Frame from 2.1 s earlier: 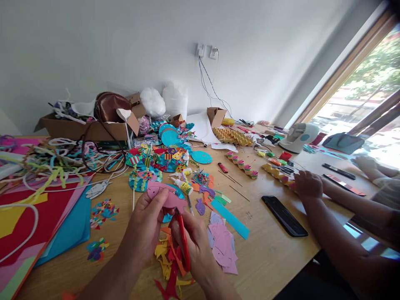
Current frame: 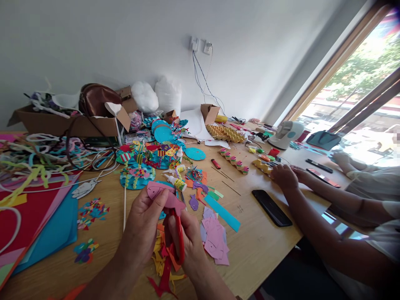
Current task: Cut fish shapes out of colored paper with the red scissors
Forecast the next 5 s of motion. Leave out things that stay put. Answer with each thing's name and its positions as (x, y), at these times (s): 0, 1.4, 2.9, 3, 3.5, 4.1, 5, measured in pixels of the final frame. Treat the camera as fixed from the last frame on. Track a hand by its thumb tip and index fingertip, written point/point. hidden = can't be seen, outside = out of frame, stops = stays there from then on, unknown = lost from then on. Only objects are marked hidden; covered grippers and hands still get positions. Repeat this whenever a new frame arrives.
red scissors: (177, 232) (186, 233) (186, 234) (186, 234) (187, 235) (187, 235) (190, 234)
pink paper fish: (166, 197) (165, 196) (167, 197) (167, 197) (167, 198) (167, 198) (173, 205)
left hand: (172, 188)/(169, 191) (172, 189)/(171, 194) (173, 192)/(173, 197) (173, 192)/(172, 199) (173, 192)/(173, 198) (172, 192)/(172, 196) (177, 198)/(175, 205)
right hand: (171, 213)/(169, 232) (172, 223)/(185, 243) (171, 226)/(182, 246) (172, 225)/(182, 246) (172, 226)/(185, 247) (175, 229)/(189, 245) (177, 223)/(181, 243)

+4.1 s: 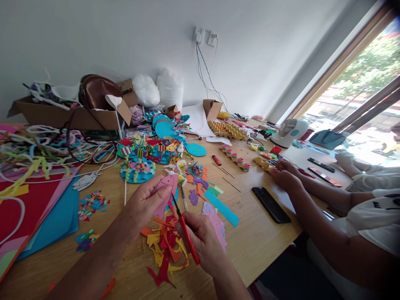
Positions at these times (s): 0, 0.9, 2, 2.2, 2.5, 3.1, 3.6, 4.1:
pink paper fish: (167, 192) (173, 198) (175, 203) (174, 202) (175, 205) (175, 207) (174, 209) (175, 212)
left hand: (171, 185)/(172, 190) (177, 192)/(174, 199) (178, 193)/(177, 198) (177, 192)/(176, 198) (180, 193)/(177, 200) (181, 194)/(175, 203) (180, 192)/(171, 203) (182, 193)/(173, 206)
right hand: (174, 222)/(188, 237) (176, 216)/(179, 236) (177, 219)/(182, 237) (177, 219)/(184, 236) (177, 219)/(178, 235) (179, 218)/(182, 236) stops

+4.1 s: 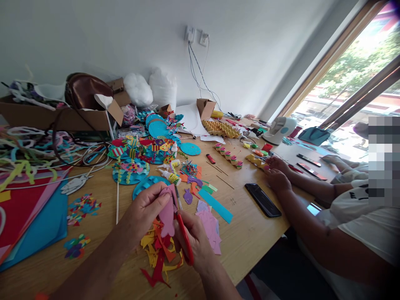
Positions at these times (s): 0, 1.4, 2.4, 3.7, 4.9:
red scissors: (182, 228) (182, 229) (182, 231) (184, 238) (193, 244)
pink paper fish: (167, 211) (166, 216) (165, 222) (151, 233) (157, 236)
left hand: (173, 192)/(165, 205) (174, 193)/(166, 206) (174, 195)/(167, 209) (174, 206)/(159, 217) (178, 219)/(164, 228)
right hand: (172, 216)/(175, 236) (173, 220)/(179, 239) (172, 220)/(181, 240) (173, 231)/(184, 248) (180, 242)/(197, 253)

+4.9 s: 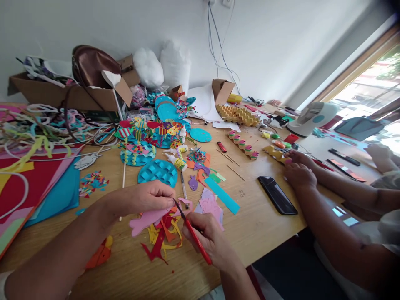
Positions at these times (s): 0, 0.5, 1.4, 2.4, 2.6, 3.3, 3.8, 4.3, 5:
red scissors: (192, 231) (191, 230) (188, 237) (224, 216) (221, 215) (215, 220) (214, 222) (240, 229) (235, 229)
pink paper fish: (149, 219) (148, 214) hidden hidden hidden (87, 241) stops
left hand: (177, 204)/(163, 211) (170, 206)/(158, 209) (92, 237)/(96, 249) (172, 206)/(172, 211) (176, 204)/(174, 206) (192, 207)/(187, 209) (188, 202)/(194, 195) (204, 223)/(206, 211) (209, 228)/(214, 214)
right hand: (177, 227)/(195, 240) (176, 226)/(190, 238) (178, 234)/(187, 247) (222, 222)/(222, 217) (220, 220)/(216, 212) (217, 224)/(212, 217) (214, 225)/(212, 220) (226, 226)/(227, 225) (220, 226)/(222, 225)

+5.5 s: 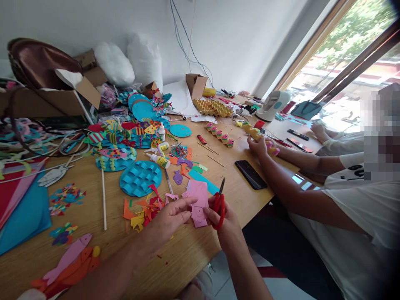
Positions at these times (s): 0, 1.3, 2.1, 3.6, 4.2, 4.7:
red scissors: (219, 205) (210, 207) stops
uncut pink paper piece: (198, 203) (196, 189) stops
left hand: (193, 212)/(199, 200) (137, 170)/(135, 164) (144, 181)/(153, 172) (147, 182)/(152, 165) (147, 182)/(151, 167) (140, 182)/(150, 167)
right hand: (203, 205)/(209, 202) (208, 206)/(207, 208) (159, 178)/(157, 191) (149, 170)/(148, 179) (149, 170)/(149, 178) (151, 172)/(150, 182)

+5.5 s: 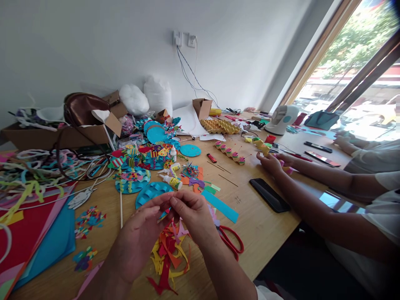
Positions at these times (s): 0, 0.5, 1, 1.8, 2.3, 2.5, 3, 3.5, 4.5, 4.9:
red scissors: (227, 237) (227, 237) (227, 237) (227, 237) (227, 237) (227, 237) (227, 237) (227, 237) (227, 237) (218, 249)
left hand: (160, 204)/(169, 194) (157, 201)/(171, 194) (164, 202)/(173, 195) (165, 204)/(174, 197) (168, 211)/(179, 196) (168, 210)/(179, 199) (168, 210)/(177, 198) (165, 208)/(173, 200) (135, 201)/(139, 199) (148, 210)/(146, 217)
right hand: (168, 199)/(165, 207) (171, 201)/(172, 208) (173, 199)/(168, 206) (176, 199)/(173, 205) (176, 199)/(171, 208) (178, 201)/(176, 209) (173, 197)/(172, 207) (173, 201)/(172, 207) (167, 234)/(168, 246) (222, 236)/(220, 240)

